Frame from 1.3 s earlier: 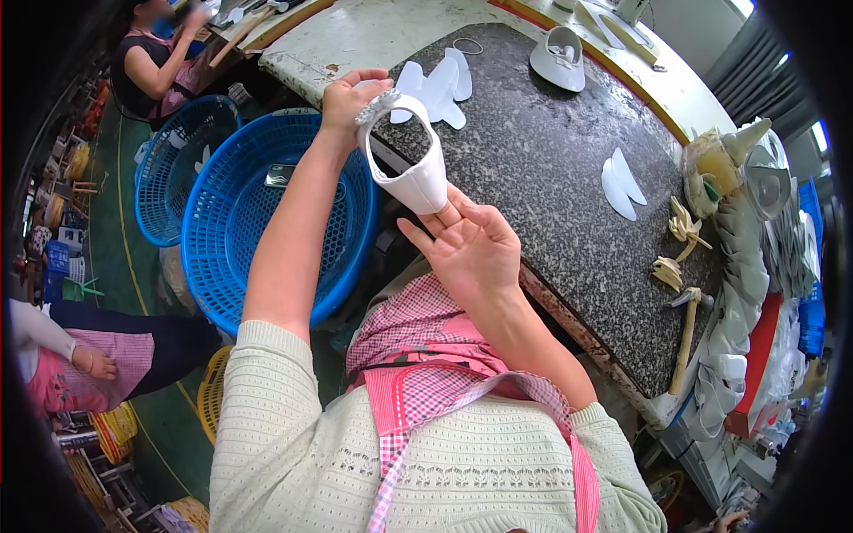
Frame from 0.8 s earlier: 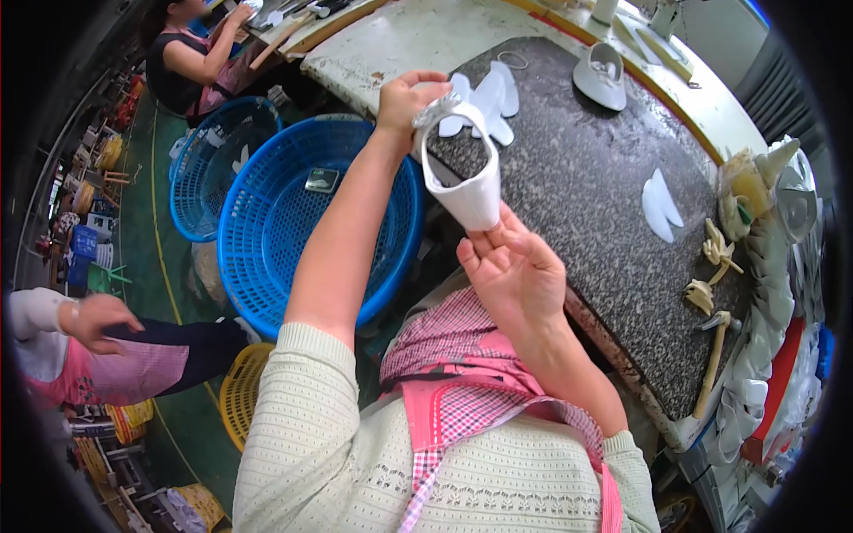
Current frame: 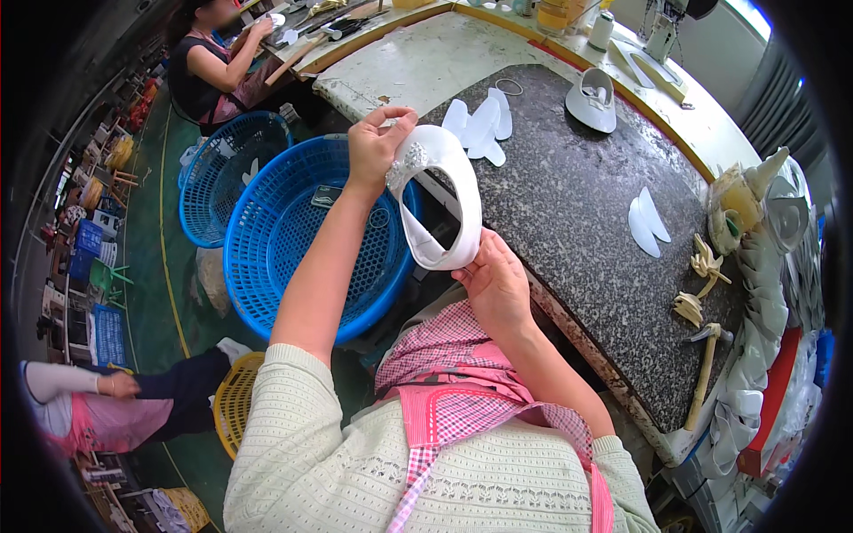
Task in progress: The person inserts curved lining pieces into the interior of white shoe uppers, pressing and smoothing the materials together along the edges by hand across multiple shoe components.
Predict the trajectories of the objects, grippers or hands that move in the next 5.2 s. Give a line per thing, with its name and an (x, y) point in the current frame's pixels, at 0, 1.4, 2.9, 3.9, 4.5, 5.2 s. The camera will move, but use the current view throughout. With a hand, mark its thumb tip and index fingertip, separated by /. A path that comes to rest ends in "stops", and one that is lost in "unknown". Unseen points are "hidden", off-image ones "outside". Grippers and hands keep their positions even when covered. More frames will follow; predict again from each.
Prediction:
white shoe upper with rhinestone bow: (440, 197) (565, 305) (614, 335) (591, 226) (595, 236) (593, 238)
left hand: (412, 116)/(413, 114) (545, 292)/(534, 269) (629, 266)/(631, 305) (559, 284)/(571, 266) (567, 270)/(578, 265) (564, 276)/(584, 270)
right hand: (487, 242)/(468, 223) (590, 312)/(581, 293) (655, 350)/(635, 324) (604, 287)/(606, 275) (594, 306)/(593, 286) (591, 305)/(591, 286)

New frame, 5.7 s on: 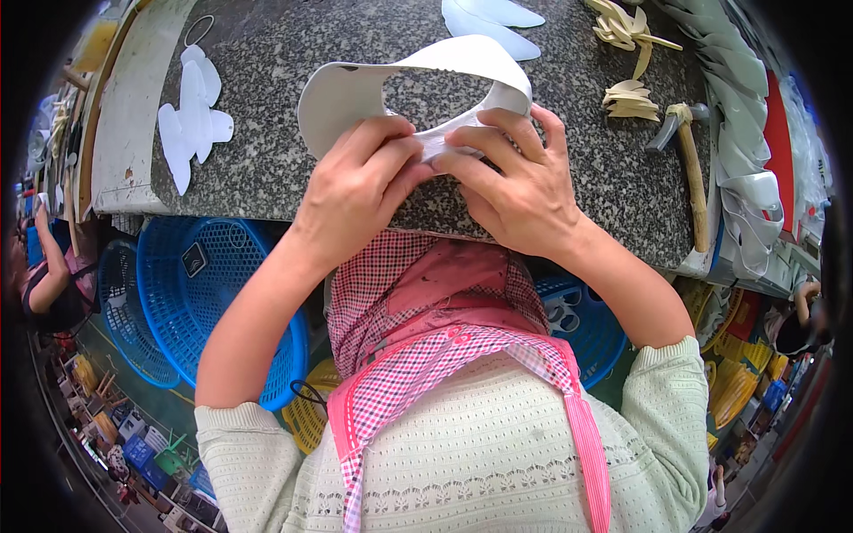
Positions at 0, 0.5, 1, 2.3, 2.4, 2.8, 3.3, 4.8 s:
white shoe upper with rhinestone bow: (411, 96) (406, 99) (409, 99) (429, 112) (426, 110) (410, 103) (441, 165) hidden
left hand: (417, 169)/(411, 149) (399, 137)/(400, 134) (401, 167)/(405, 160) (423, 220)/(430, 169) (423, 217)/(430, 169) (381, 201)/(394, 170) (415, 105)/(393, 124) outside
right hand: (472, 183)/(450, 167) (471, 185)/(444, 166) (466, 186)/(451, 175) (492, 195)/(468, 158) (485, 194)/(461, 162) (478, 158)/(477, 153) (445, 159)/(463, 148) unknown

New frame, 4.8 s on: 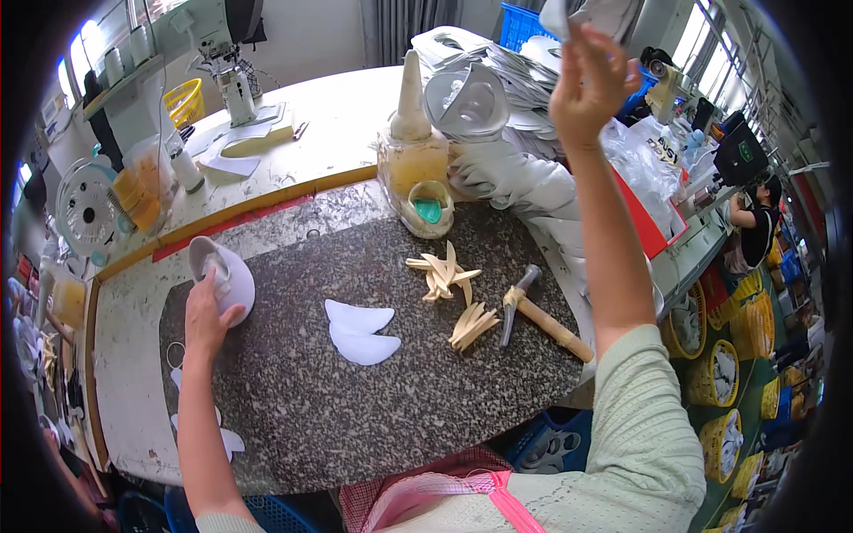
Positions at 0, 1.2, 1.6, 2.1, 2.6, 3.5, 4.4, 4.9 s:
white shoe upper with rhinestone bow: (589, 19) (530, 152) (551, 259) stops
white shoe upper with bow: (223, 280) (275, 372) (320, 380) (341, 407) (328, 421) (337, 416) stops
left hand: (236, 310)/(211, 270) (302, 406)/(278, 362) (347, 415)/(334, 380) (340, 444)/(325, 435) (228, 475)/(196, 454) unknown
right hand: (553, 45)/(562, 28) (523, 192)/(538, 165) (502, 265)/(504, 256) (369, 435)/(336, 411) (324, 458)/(293, 437) (377, 322)/(368, 305) (403, 375)/(397, 347) (401, 379)/(396, 345)

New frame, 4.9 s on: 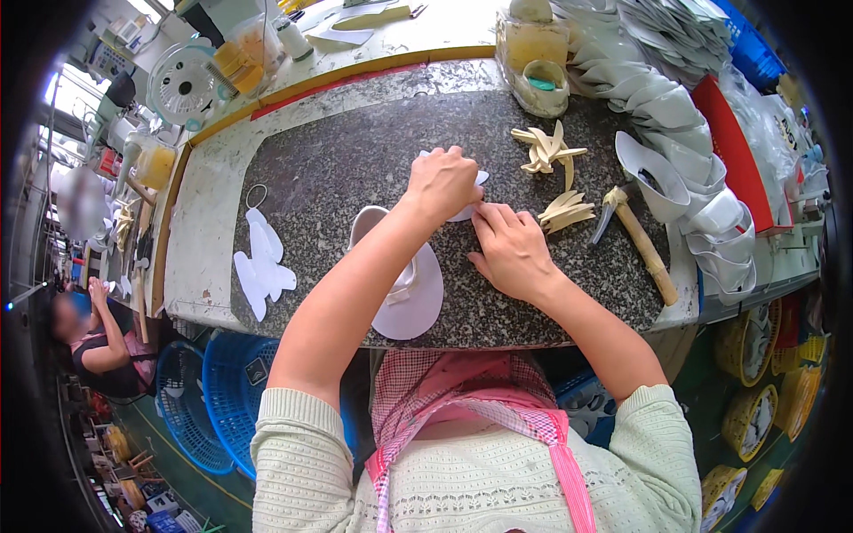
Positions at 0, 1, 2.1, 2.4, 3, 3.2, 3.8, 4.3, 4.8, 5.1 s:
crescent-shaped white lining piece: (460, 172) (420, 349) (428, 378) (421, 364) (424, 350) (422, 350) (412, 340) (416, 343) (414, 342) (425, 366)
left hand: (469, 185)/(459, 177) (365, 349)/(374, 337) (411, 380)/(417, 371) (406, 371)/(414, 365) (417, 371)/(419, 361) (418, 373)/(420, 366) (396, 354)/(404, 348) (408, 362)/(413, 355) (399, 356)/(405, 352) (406, 367)/(409, 352)
right hand: (476, 256)/(479, 217) (452, 314)/(451, 309) (442, 356)/(446, 354) (438, 346)/(440, 335) (436, 365)/(440, 362) (433, 363)/(439, 360) (441, 396)/(456, 388) (431, 360)/(436, 359) (452, 421)/(455, 412) (446, 343)/(440, 315)

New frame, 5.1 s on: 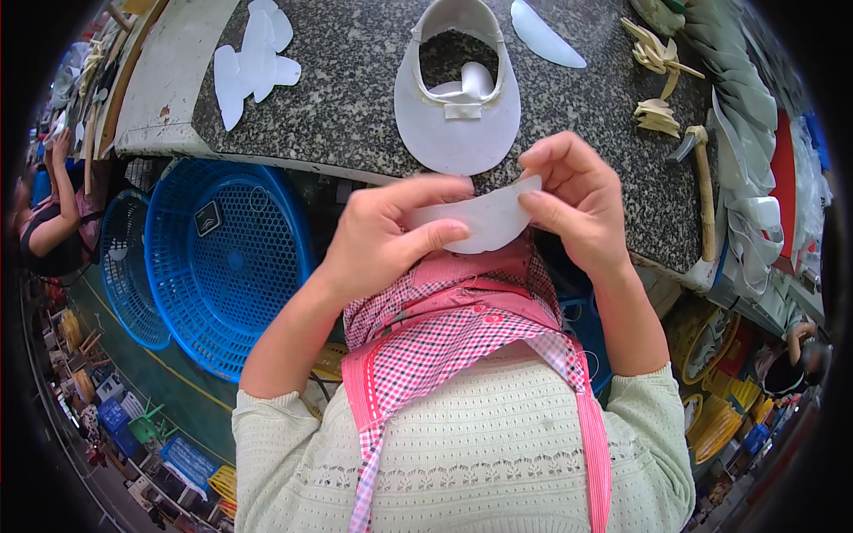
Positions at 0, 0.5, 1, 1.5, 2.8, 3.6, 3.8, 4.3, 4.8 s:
white shoe upper with bow: (457, 91) (457, 91) (459, 87) (455, 87) (432, 58) stops
crescent-shaped white lining piece: (480, 220) (464, 142) (461, 142) (461, 141) hidden hidden hidden hidden hidden
oblong white lining piece: (228, 87) (228, 87) (228, 87) (228, 87) (222, 84) (127, 95) (113, 90) (235, 97) (352, 223)
left hand: (451, 216)/(456, 195) (427, 129)/(410, 82) (426, 131)/(409, 91) (427, 182)/(423, 141) (237, 130)/(220, 100) (93, 141)/(96, 138) (76, 158)/(80, 153) (253, 144)/(199, 116) (352, 235)/(364, 226)
right hand: (527, 194)/(528, 154) (511, 127)/(522, 93) (507, 130)/(519, 93) (501, 134)/(509, 116) (502, 77)/(465, 61) (261, 160)/(254, 85) (247, 132)/(264, 55) (254, 94)/(248, 96) (383, 207)/(368, 198)

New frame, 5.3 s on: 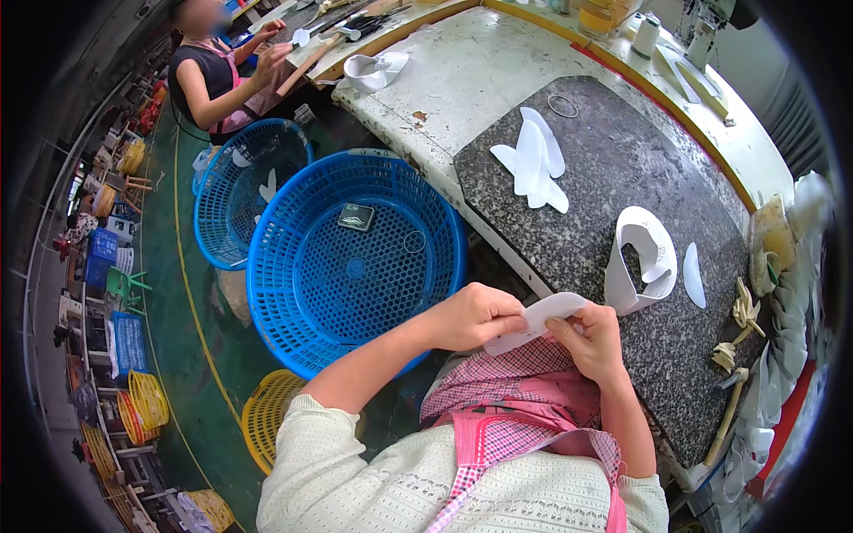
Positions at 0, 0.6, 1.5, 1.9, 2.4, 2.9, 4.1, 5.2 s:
white shoe upper with rhinestone bow: (757, 397) (757, 397) (757, 397) (785, 381) (722, 292) (636, 261) (554, 288) (527, 239)
oblong white lining piece: (536, 321) (544, 338) (535, 347) (543, 346) (539, 348) (542, 307) (466, 272) (479, 255)
left hand: (520, 333)/(522, 322) (515, 345)/(522, 341) (520, 358)/(525, 353) (526, 359)/(530, 358) (533, 348)/(546, 344) (571, 256)/(590, 256) (506, 232)/(538, 262) (486, 217)/(530, 233)
right hand: (549, 322)/(544, 310) (554, 346)/(552, 337) (659, 361)/(682, 340) (785, 400)/(786, 394) (761, 314)/(752, 320) (697, 268)/(685, 289) (617, 242)/(602, 286) (531, 281)/(521, 252)

